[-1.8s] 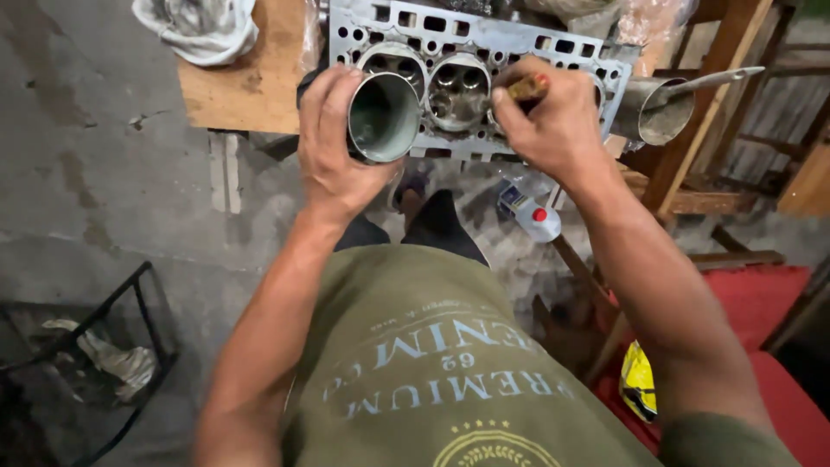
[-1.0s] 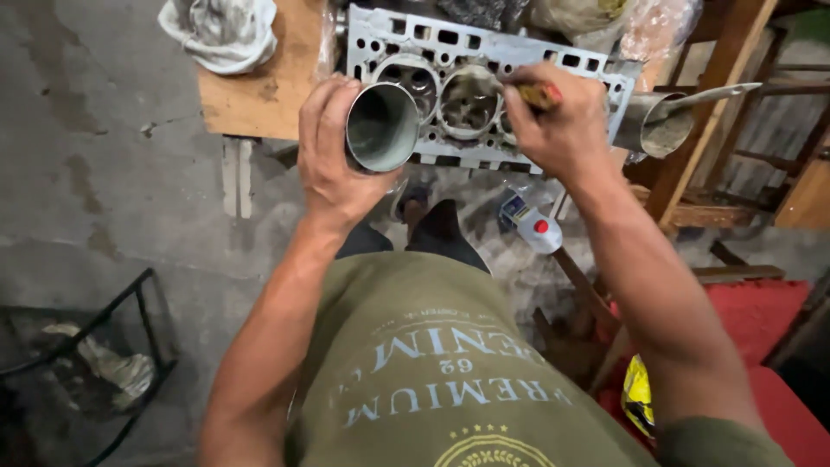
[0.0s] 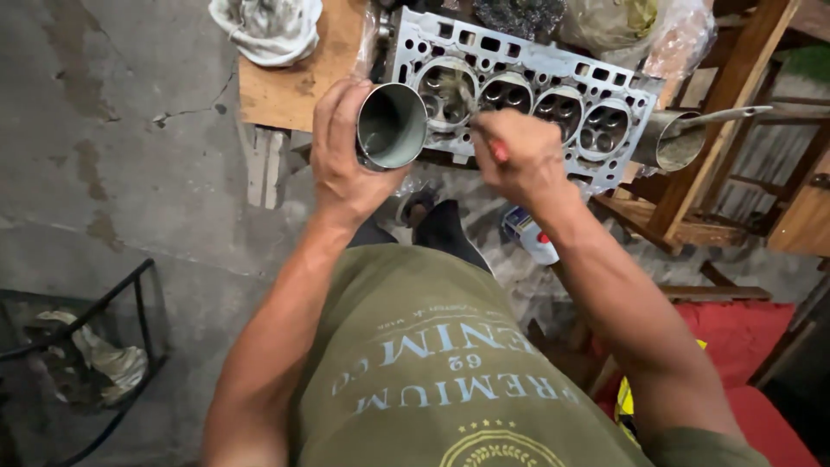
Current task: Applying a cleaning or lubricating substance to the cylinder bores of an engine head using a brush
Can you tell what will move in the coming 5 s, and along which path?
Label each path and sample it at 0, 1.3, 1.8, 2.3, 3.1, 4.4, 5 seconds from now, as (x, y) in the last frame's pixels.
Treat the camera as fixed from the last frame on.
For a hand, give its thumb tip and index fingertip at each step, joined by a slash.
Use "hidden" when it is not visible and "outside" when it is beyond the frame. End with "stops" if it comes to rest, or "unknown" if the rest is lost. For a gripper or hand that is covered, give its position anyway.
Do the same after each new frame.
open metal can of liquid: (389, 126) (362, 98) (352, 103) (348, 107) (348, 112) (366, 131) (363, 135)
paintbrush with red-tipped yellow handle: (477, 123) (469, 111) (500, 112) (489, 121) (472, 130) (480, 159) (475, 144)
left hand: (413, 134)/(364, 88) (398, 118)/(335, 55) (377, 121)/(327, 60) (370, 126)/(321, 66) (373, 132)/(319, 71) (398, 147)/(340, 94) (398, 149)/(334, 97)
right hand: (478, 126)/(476, 128) (469, 116)/(466, 112) (499, 116)/(502, 112) (492, 113)/(491, 111) (475, 125)/(475, 126) (478, 166)/(478, 157) (471, 144)/(467, 135)

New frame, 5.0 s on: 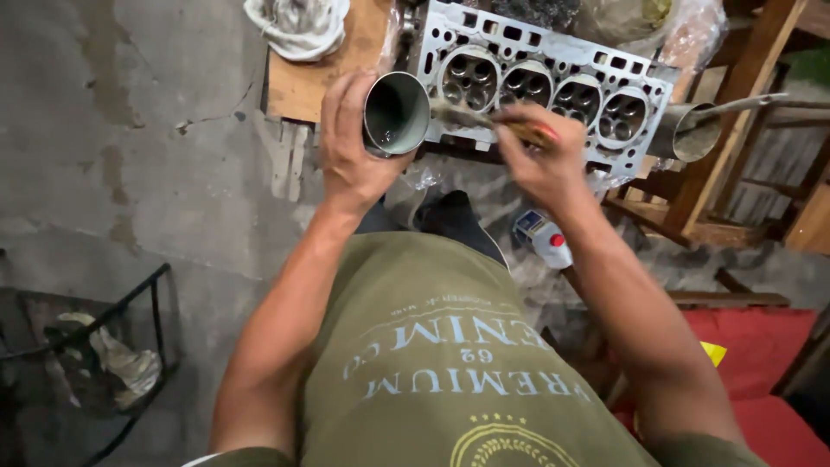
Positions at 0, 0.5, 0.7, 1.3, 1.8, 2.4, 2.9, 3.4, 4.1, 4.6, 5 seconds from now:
open metal can of liquid: (394, 114) (394, 116) (392, 107) (404, 93) (436, 90) (396, 71) (391, 68) (390, 64) (385, 68) (390, 79) (388, 82)
paintbrush with red-tipped yellow handle: (501, 125) (498, 69) (537, 81) (531, 89) (503, 103) (529, 109) (507, 103) (515, 98) (501, 86) (516, 82) (504, 80)
left hand: (426, 130)/(369, 75) (420, 131)/(370, 79) (420, 121)/(370, 70) (421, 112)/(388, 50) (456, 106)/(427, 44) (417, 89)/(376, 30) (410, 87)/(371, 24) (408, 87)/(371, 18) (407, 87)/(364, 23) (418, 97)/(369, 33) (423, 107)/(367, 35)
right hand: (496, 124)/(493, 115) (500, 74)/(498, 68) (538, 82)/(533, 83) (532, 82)/(527, 81) (487, 101)/(487, 93) (536, 113)/(534, 111) (512, 102)/(509, 98) (505, 91)/(503, 89) (495, 85)/(496, 76) (518, 76)/(516, 80) (491, 82)/(488, 79)

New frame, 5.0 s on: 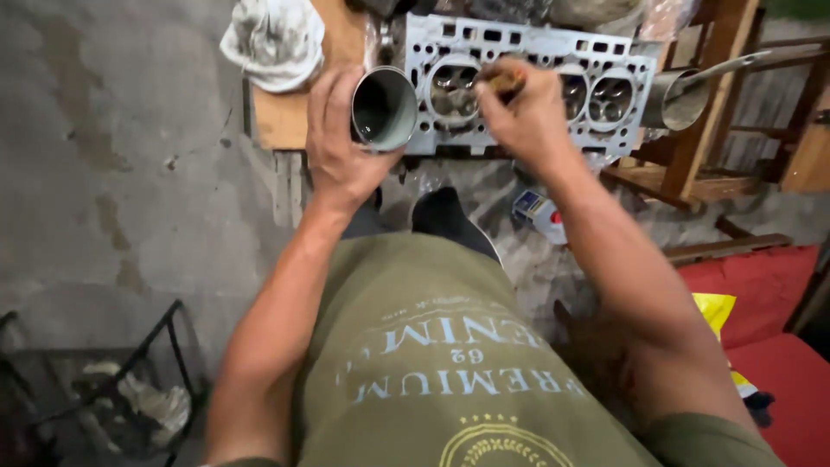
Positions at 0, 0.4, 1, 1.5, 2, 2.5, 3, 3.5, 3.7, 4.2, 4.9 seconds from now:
open metal can of liquid: (381, 110) (367, 111) (384, 106) (402, 96) (443, 102) (486, 108) (522, 99) (499, 97) (465, 85) (452, 93) (456, 88)
paintbrush with red-tipped yellow handle: (493, 86) (521, 72) (509, 64) (488, 115) (560, 112) (636, 112) (588, 126) (655, 94) (620, 111) (551, 127) (569, 110)
left hand: (419, 128)/(356, 70) (397, 126)/(340, 74) (413, 121)/(360, 66) (427, 107)/(376, 60) (463, 109)/(421, 67) (507, 110)/(471, 73) (538, 112)/(514, 62) (517, 93)/(491, 56) (491, 85)/(449, 51) (476, 100)/(431, 58) (470, 103)/(436, 50)
right hand: (481, 89)/(476, 86) (509, 74)/(503, 72) (511, 57)/(504, 53) (481, 123)/(481, 114) (557, 120)/(556, 111) (646, 112)/(646, 99) (593, 145)/(582, 127) (660, 115)/(644, 88) (624, 122)/(623, 112) (554, 139)/(547, 135) (570, 119)/(565, 109)

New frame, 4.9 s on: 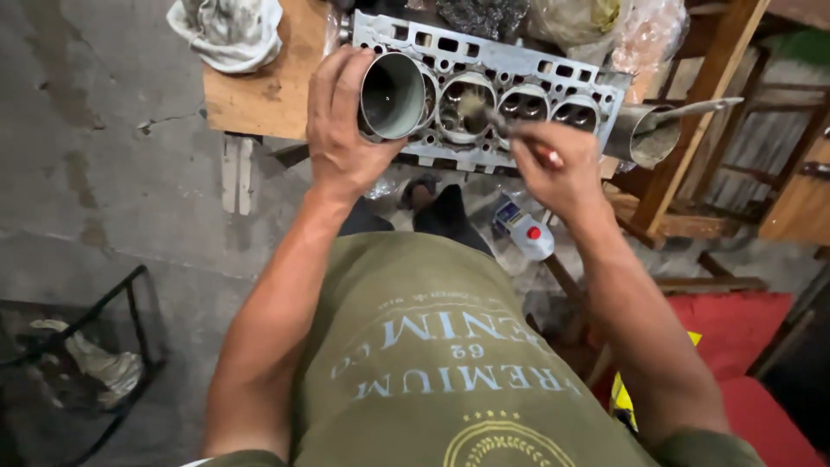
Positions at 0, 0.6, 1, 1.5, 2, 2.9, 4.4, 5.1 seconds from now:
open metal can of liquid: (389, 96) (402, 103) (397, 102) (355, 104) (337, 107) (342, 99) (378, 76) (322, 62)
paintbrush with red-tipped yellow handle: (514, 134) (514, 126) (519, 122) (496, 115) (503, 115) (492, 120) (503, 114) (441, 99)
left hand: (408, 113)/(363, 54) (420, 110)/(374, 63) (424, 110)/(368, 62) (392, 115)/(326, 58) (365, 116)/(310, 61) (372, 113)/(315, 52) (402, 89)/(350, 33) (344, 80)/(291, 14)
right hand: (515, 143)/(509, 132) (506, 125)/(505, 119) (524, 124)/(515, 120) (502, 113)/(496, 122) (501, 105)/(517, 128) (491, 124)/(484, 126) (494, 116)/(486, 113) (437, 100)/(436, 101)

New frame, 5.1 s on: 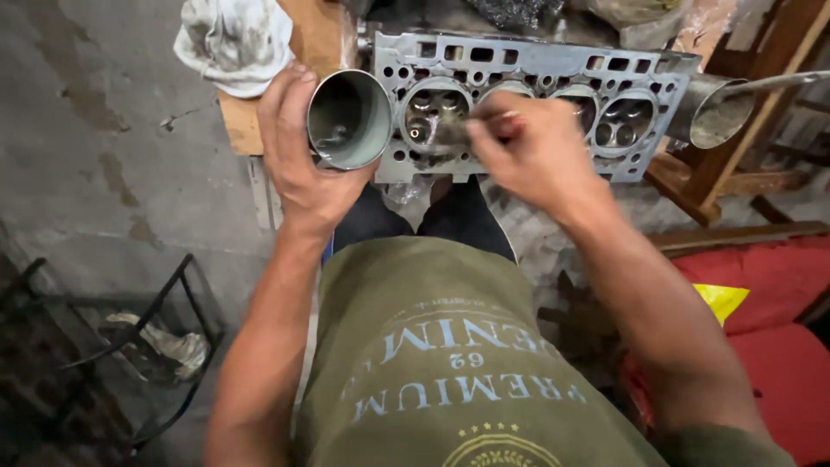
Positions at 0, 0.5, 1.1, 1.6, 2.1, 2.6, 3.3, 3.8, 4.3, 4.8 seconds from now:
open metal can of liquid: (348, 119) (351, 102) (424, 114) (535, 151) (535, 144) (542, 145) (511, 159) (507, 163) (496, 163) (488, 167)
paintbrush with red-tipped yellow handle: (477, 128) (558, 138) (567, 139) (626, 141) (757, 136) (678, 188) (585, 167) (602, 186) (600, 162) (597, 156)
left hand: (372, 128)/(310, 80) (382, 109)/(318, 56) (448, 123)/(400, 73) (559, 165)/(515, 118) (553, 172)/(520, 108) (561, 154)/(545, 104) (532, 166)/(495, 125) (536, 180)/(492, 131) (495, 163)/(482, 130) (502, 171)/(471, 134)
right hand: (473, 130)/(471, 130) (562, 130)/(556, 133) (565, 137)/(561, 131) (623, 138)/(617, 138) (775, 123)/(766, 122) (694, 195)/(683, 183) (579, 171)/(600, 191) (598, 196)/(593, 192) (604, 164)/(595, 166) (598, 159)/(592, 158)

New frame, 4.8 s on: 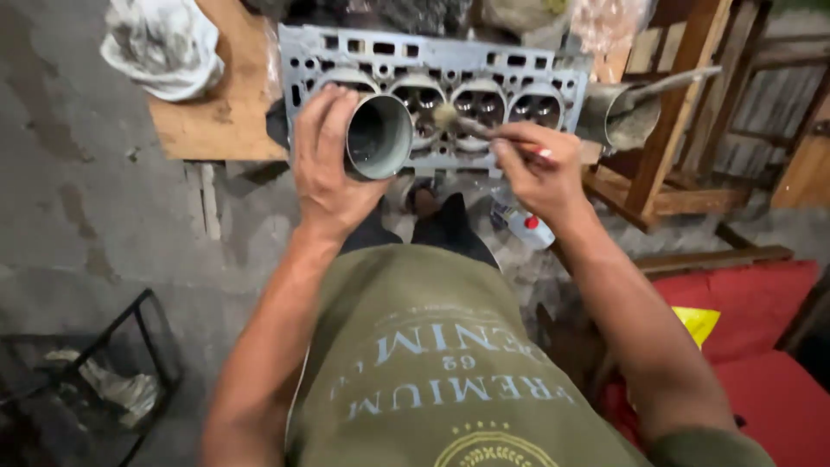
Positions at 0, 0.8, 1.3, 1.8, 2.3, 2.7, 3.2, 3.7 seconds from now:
open metal can of liquid: (377, 136) (386, 133) (385, 136) (393, 140) (418, 152) (434, 149) (503, 158) (477, 141)
paintbrush with red-tipped yellow handle: (495, 135) (524, 147) (529, 140) (520, 138) (523, 134) (577, 164) (571, 201) (571, 144)
left hand: (397, 144)/(351, 98) (411, 146)/(363, 95) (409, 146)/(363, 97) (409, 146)/(369, 101) (441, 164)/(401, 112) (453, 161)/(419, 112) (532, 200)/(502, 120) (491, 152)/(462, 106)
right hand: (496, 139)/(491, 138) (523, 157)/(519, 155) (527, 147)/(527, 141) (514, 145)/(515, 142) (521, 132)/(518, 129) (586, 168)/(577, 161) (564, 203)/(564, 195) (565, 148)/(564, 140)

